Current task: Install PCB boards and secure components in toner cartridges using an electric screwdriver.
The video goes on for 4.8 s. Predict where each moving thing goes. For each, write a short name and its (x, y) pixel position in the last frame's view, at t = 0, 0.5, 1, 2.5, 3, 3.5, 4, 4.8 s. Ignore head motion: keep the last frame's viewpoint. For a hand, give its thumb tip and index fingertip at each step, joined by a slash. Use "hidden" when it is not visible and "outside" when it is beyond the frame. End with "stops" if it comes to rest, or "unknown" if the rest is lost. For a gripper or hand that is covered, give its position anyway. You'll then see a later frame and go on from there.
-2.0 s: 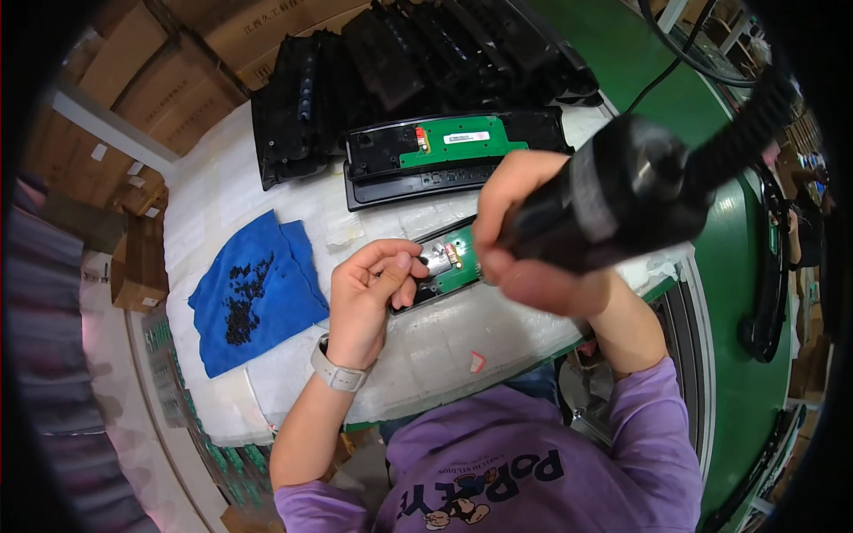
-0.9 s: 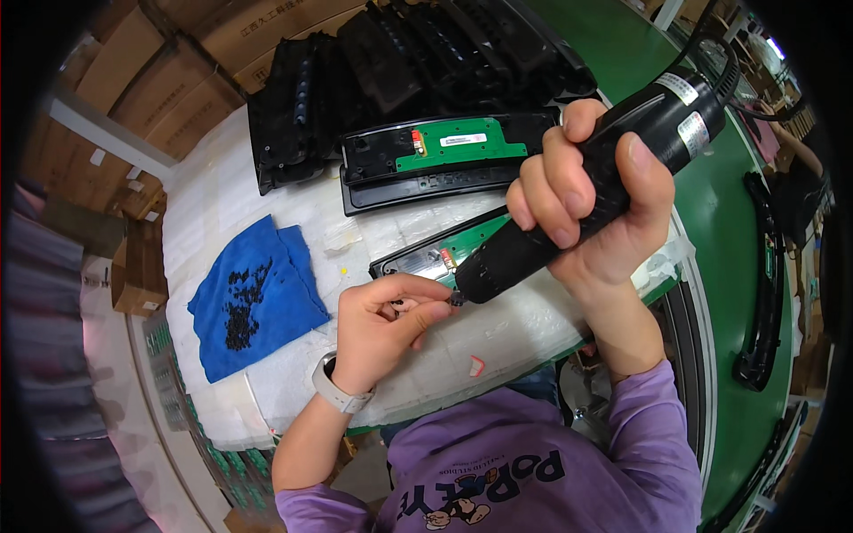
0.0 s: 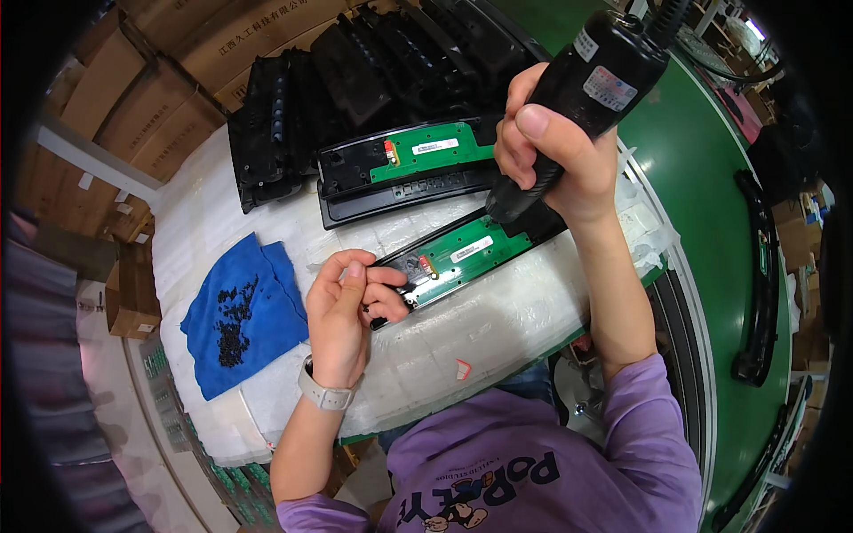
black electric screwdriver: (576, 117) (556, 118) (599, 145) (588, 138) (556, 141) (598, 156) (567, 206) (520, 187)
left hand: (354, 261)/(373, 260) (358, 261)/(373, 266) (368, 263)/(382, 264) (369, 277)/(384, 263) (388, 278)/(394, 265) (380, 267)/(390, 266) (401, 286)/(404, 278) (424, 326)/(426, 310)
right hand: (525, 111)/(512, 102) (494, 122)/(497, 120) (597, 113)/(550, 93) (536, 149)/(512, 130) (477, 197)/(489, 171) (577, 184)/(518, 138) (654, 180)/(573, 135) (558, 97)/(511, 109)

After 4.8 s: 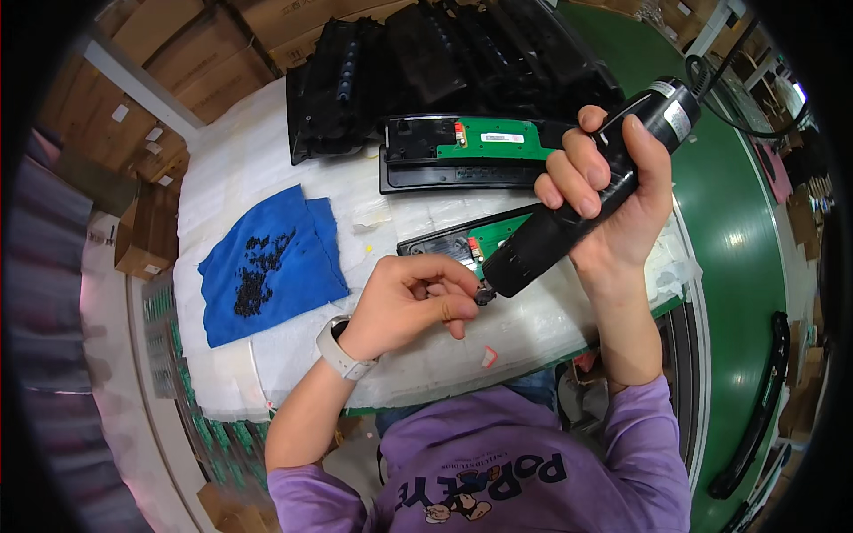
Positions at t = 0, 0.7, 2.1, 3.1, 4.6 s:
black electric screwdriver: (593, 187) (603, 216) (570, 251) (611, 224) (658, 231)
left hand: (465, 305)/(470, 290) (397, 218)/(413, 211) (426, 231)/(436, 235) (467, 284)/(462, 278) (436, 264)/(448, 254)
right hand: (638, 118)/(599, 117) (616, 238)/(558, 178) (517, 299)/(517, 228) (724, 201)/(669, 146) (645, 249)/(636, 206)

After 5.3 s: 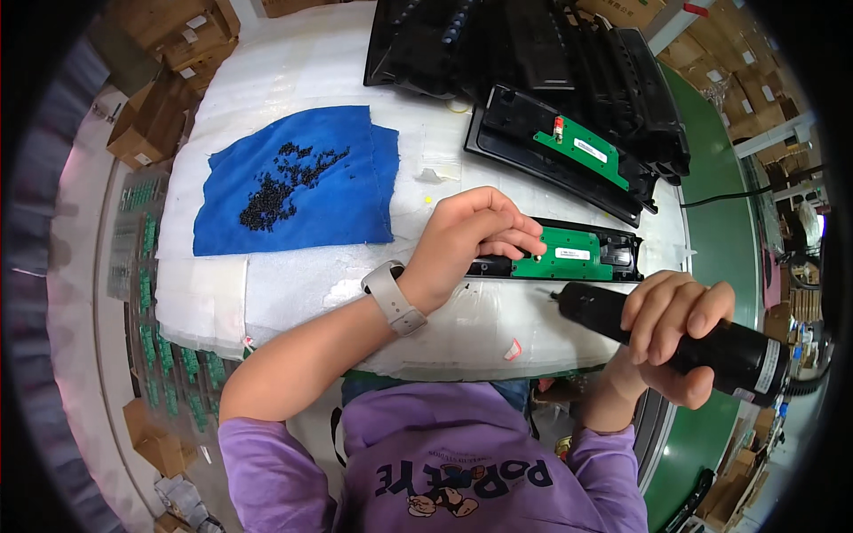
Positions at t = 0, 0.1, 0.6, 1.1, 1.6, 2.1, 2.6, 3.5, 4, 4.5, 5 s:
black electric screwdriver: (673, 340) (641, 323) (668, 302) (674, 288) (676, 295) (696, 297) (746, 283) (742, 287) (669, 246) (669, 255) (669, 255)
black panel with green circuit board: (577, 147) (577, 147) (577, 147) (577, 147) (577, 147) (577, 147) (577, 147) (577, 147) (577, 147) (570, 150) (564, 194)
left hand: (506, 210)/(519, 225) (501, 205)/(517, 223) (527, 224)/(536, 233) (543, 292)/(536, 292) (524, 302)/(522, 297) (523, 312)/(519, 301) (517, 293)/(515, 267) (519, 285)/(514, 274) (319, 168)/(311, 157) (344, 175)/(319, 122) (343, 198)/(323, 153)
right hand: (688, 397)/(701, 314) (696, 392)/(690, 312) (747, 322)/(730, 280) (748, 298)/(736, 270) (753, 310)/(740, 267) (741, 312)/(724, 271) (737, 269)/(724, 240) (703, 278)/(706, 255) (660, 262)/(677, 249) (579, 250)/(596, 196) (601, 212)/(604, 190)

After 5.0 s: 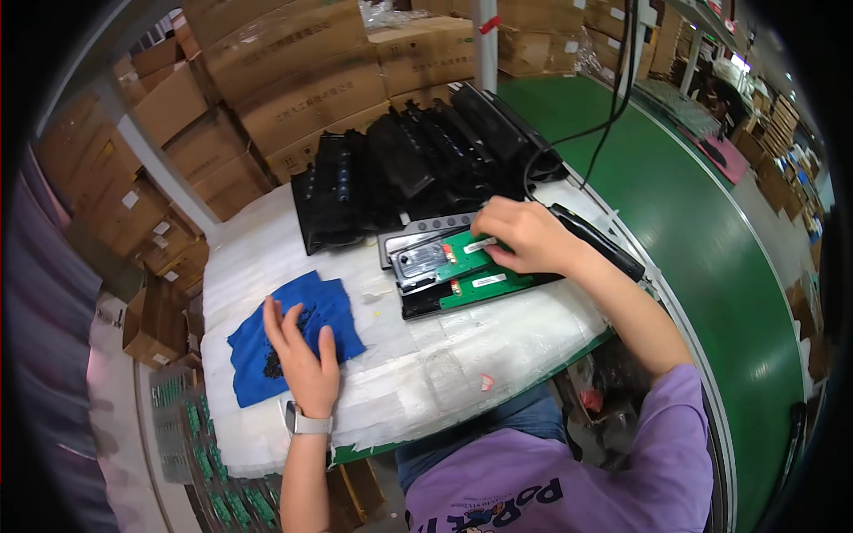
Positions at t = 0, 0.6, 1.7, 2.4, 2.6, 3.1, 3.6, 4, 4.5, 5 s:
black panel with green circuit board: (480, 288) (480, 288) (480, 288) (479, 322) (478, 323) hidden hidden hidden hidden hidden
black panel with green circuit board: (467, 253) (462, 254) (467, 274) (454, 299) (450, 302) (498, 253) (663, 301) stops
black plastic panel: (433, 232) (433, 232) (452, 239) (458, 259) (458, 260) hidden hidden hidden hidden hidden
left hand: (323, 330)/(299, 307) (344, 337)/(330, 317) (507, 342)/(512, 320) (505, 339)/(508, 317) (504, 338)/(509, 315) (494, 340)/(502, 316) (510, 349)/(518, 336) (508, 348)/(517, 341) (520, 358)/(528, 355) (521, 357)/(528, 353)
right hand: (496, 247)/(485, 232) (461, 259)/(462, 220) (481, 276)/(461, 213) (489, 305)/(481, 263) (492, 310)/(473, 264) (572, 275)/(550, 210) (701, 226)/(701, 205) (443, 201)/(413, 179) (429, 182)/(400, 164) (414, 183)/(409, 153)

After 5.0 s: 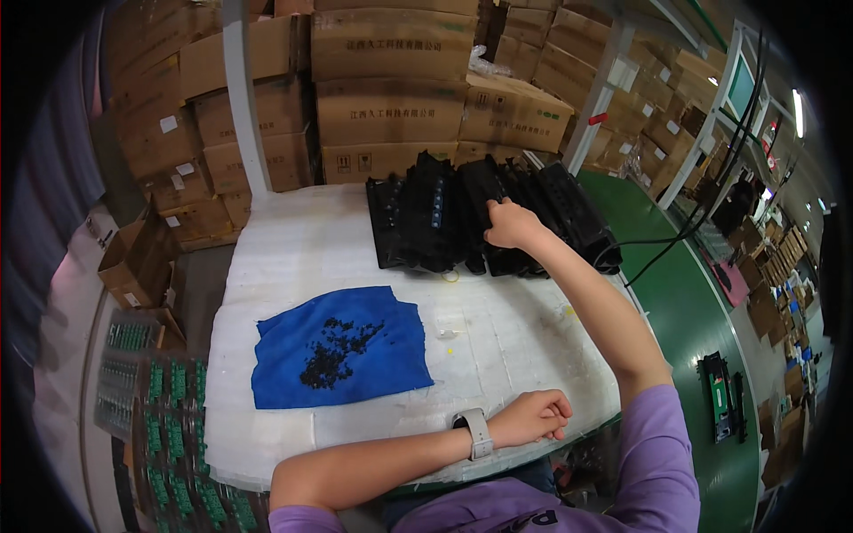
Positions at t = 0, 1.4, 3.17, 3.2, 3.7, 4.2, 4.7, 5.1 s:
black plastic button panel: (488, 200) (519, 331) (520, 434) stops
black plastic button panel: hidden hidden (523, 318) (520, 324) (509, 369) (508, 375) (510, 392) (510, 392)
black plastic button panel: hidden hidden hidden hidden (413, 208) (387, 199) (501, 334) (496, 345)
left hand: (561, 421)/(566, 418) (551, 426)/(568, 405) (506, 283)/(498, 271) (485, 260)/(475, 251) (403, 231)/(383, 232) (342, 222)/(340, 217) (453, 324)/(457, 321) (466, 224)/(447, 224)
right hand: (493, 236)/(494, 206) (561, 352)/(560, 340) (572, 343)/(555, 315) (569, 349)/(553, 328) (545, 386)/(539, 364) (547, 393)/(537, 368) (541, 396)/(541, 377) (532, 379)/(530, 340)

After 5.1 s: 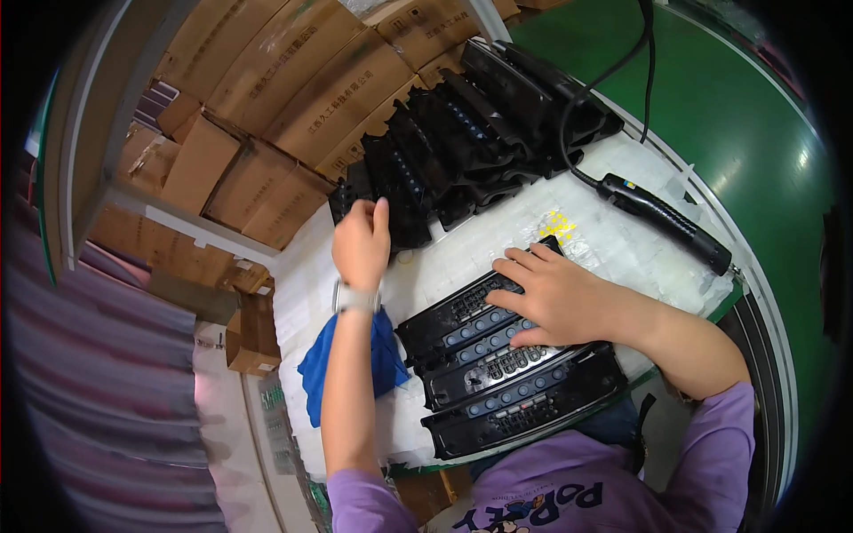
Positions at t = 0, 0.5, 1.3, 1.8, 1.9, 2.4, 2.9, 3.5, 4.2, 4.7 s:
black plastic button panel: (355, 203) (367, 191) (459, 257) (454, 264) (454, 264) (454, 264) hidden hidden hidden hidden
green circuit board: hidden hidden hidden hidden hidden (354, 498) (357, 484) (339, 490) (344, 432) (355, 427)
left hand: (385, 203)/(377, 210) (352, 192)/(352, 202) (413, 266)/(412, 256) (268, 373)/(269, 369) (254, 442)/(254, 438) (384, 498)/(365, 504) (369, 485)/(355, 491) (352, 491)/(341, 498) (362, 434)/(345, 440) (369, 432)/(349, 436)
right hand: (519, 340)/(500, 295) (522, 339)/(501, 302) (523, 354)/(511, 343) (530, 323)/(504, 304) (526, 319)/(501, 300) (503, 328)/(479, 310) (453, 446)/(426, 432) (425, 452)/(403, 447) (417, 475)/(391, 471) (416, 479)/(395, 476)

